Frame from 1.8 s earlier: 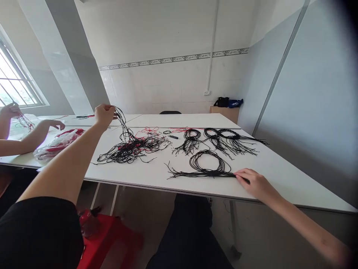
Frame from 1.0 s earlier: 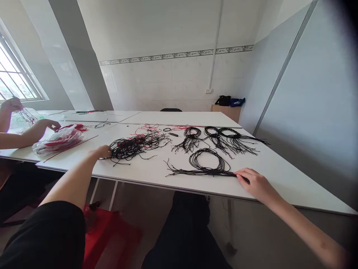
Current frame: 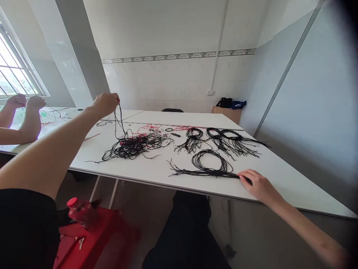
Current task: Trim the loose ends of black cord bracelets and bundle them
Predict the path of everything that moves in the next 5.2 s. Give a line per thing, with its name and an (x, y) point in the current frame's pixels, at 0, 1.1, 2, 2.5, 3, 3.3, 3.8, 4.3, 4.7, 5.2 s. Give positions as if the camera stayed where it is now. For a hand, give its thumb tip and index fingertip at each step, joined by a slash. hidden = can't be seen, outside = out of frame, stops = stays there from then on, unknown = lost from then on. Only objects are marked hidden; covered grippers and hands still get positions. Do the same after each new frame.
black cord bracelet: (119, 120) (178, 157) (223, 221) (222, 217) (183, 199) (158, 182) (166, 158) (165, 161) (165, 165) (165, 165)
small black thread snips: (176, 134) (176, 134) (176, 134) (176, 134) (176, 134) (176, 134) (177, 135) (179, 135) (181, 135) (183, 144)
left hand: (122, 104)/(120, 103) (183, 145)/(179, 148) (213, 214)/(210, 212) (219, 213)/(214, 234) (182, 197)/(182, 211) (159, 179)/(160, 187) (175, 135)/(174, 138) (173, 138)/(174, 138) (178, 141)/(177, 141) (179, 145)/(180, 145)
right hand: (240, 177)/(236, 178) (233, 187)/(231, 175) (231, 211)/(230, 216) (224, 203)/(226, 218) (186, 193)/(188, 206) (172, 160)/(168, 169) (177, 140)/(178, 140) unknown

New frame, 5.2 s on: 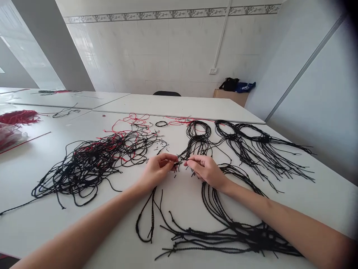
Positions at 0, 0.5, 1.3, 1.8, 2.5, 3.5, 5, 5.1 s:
small black thread snips: (183, 161) (189, 159) (189, 166) (189, 164) (188, 166) (187, 168) (192, 163) (193, 160)
left hand: (176, 162)/(177, 160) (179, 163)/(176, 158) (181, 170)/(183, 164) (182, 169)/(182, 160) (182, 169)/(184, 165) (181, 173)/(185, 167) (175, 162)/(174, 156) (172, 160)/(173, 160)
right hand: (186, 161)/(185, 168) (193, 161)/(202, 168) (191, 169)/(203, 175) (190, 166)/(199, 175) (189, 167)/(197, 176) (188, 170)/(195, 179) (183, 171)/(188, 173) (184, 167)/(190, 171)

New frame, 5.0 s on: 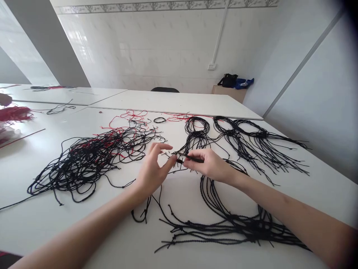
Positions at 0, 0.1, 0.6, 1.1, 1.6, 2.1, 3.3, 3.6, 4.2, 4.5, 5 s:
black cord bracelet: (147, 203) (143, 206) (150, 203) (145, 198) (145, 197) (145, 197) (149, 195) stops
small black thread snips: (190, 158) (191, 155) (191, 157) (185, 159) (186, 161) (185, 161) stops
left hand: (173, 157)/(172, 151) (170, 155)/(171, 155) (184, 162)/(186, 158) (177, 157)/(175, 157) (175, 155)/(177, 153) (178, 161)/(178, 159) (177, 162)/(180, 156) (178, 161)/(180, 154) (180, 162)/(181, 154) (178, 161)/(180, 154) (178, 161)/(178, 151)
right hand: (181, 166)/(186, 168) (182, 162)/(188, 166) (181, 162)/(184, 168) (188, 158)/(190, 170) stops

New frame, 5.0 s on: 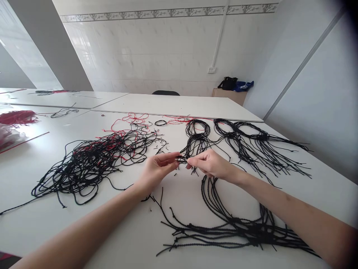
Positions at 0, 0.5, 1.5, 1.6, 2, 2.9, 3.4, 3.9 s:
black cord bracelet: (151, 197) (151, 194) (168, 156) (171, 149) (191, 224) hidden hidden hidden
small black thread snips: (185, 161) (195, 146) (162, 136) stops
left hand: (179, 163)/(180, 154) (174, 159)/(179, 153) (164, 156)/(166, 139) (160, 151)/(159, 135) (136, 133)/(147, 132) unknown
right hand: (187, 160)/(189, 172) (189, 149)/(197, 155) (169, 150)/(166, 146) (178, 150)/(175, 148) unknown

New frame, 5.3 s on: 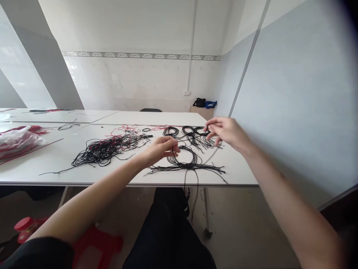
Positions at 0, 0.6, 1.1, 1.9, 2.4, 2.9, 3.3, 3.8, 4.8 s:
black cord bracelet: (193, 153) (182, 166) hidden hidden hidden hidden hidden hidden hidden
bundle of looped black cord bracelets: (183, 161) (183, 161) (182, 160) (180, 166) (182, 166) (183, 170) (187, 173) (186, 226) (197, 231)
left hand: (178, 140)/(176, 147) (173, 173)/(172, 168) (165, 167)/(168, 169) (173, 159)/(170, 159) (178, 157)/(176, 153) (178, 162)/(176, 159) (179, 170)/(177, 172) (165, 241)/(187, 244) (201, 228)/(210, 211)
right hand: (207, 127)/(204, 127) (191, 174)/(193, 176) (205, 166)/(200, 168) (199, 157)/(198, 158) (190, 156)/(193, 155) (186, 158)/(188, 157) (191, 159)/(190, 159) (206, 202)/(200, 201) (207, 256)/(207, 264)

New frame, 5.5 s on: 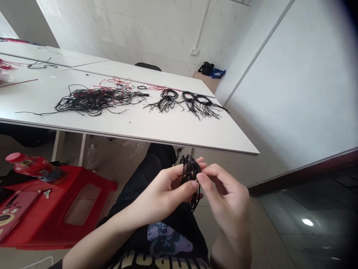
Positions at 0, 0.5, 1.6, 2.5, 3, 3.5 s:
bundle of looped black cord bracelets: (191, 176) (188, 177) (193, 174) (199, 176) (193, 176) (196, 176)
left hand: (203, 180)/(209, 167) (191, 164)/(202, 163) (195, 171)/(207, 167) (187, 166)/(203, 165) (184, 167)/(207, 167) (185, 165)/(209, 161)
right hand: (200, 174)/(200, 182) (203, 174)/(202, 185) (192, 177)/(188, 172) (207, 173)/(200, 173) (189, 179)/(184, 179) (199, 176)/(195, 183)

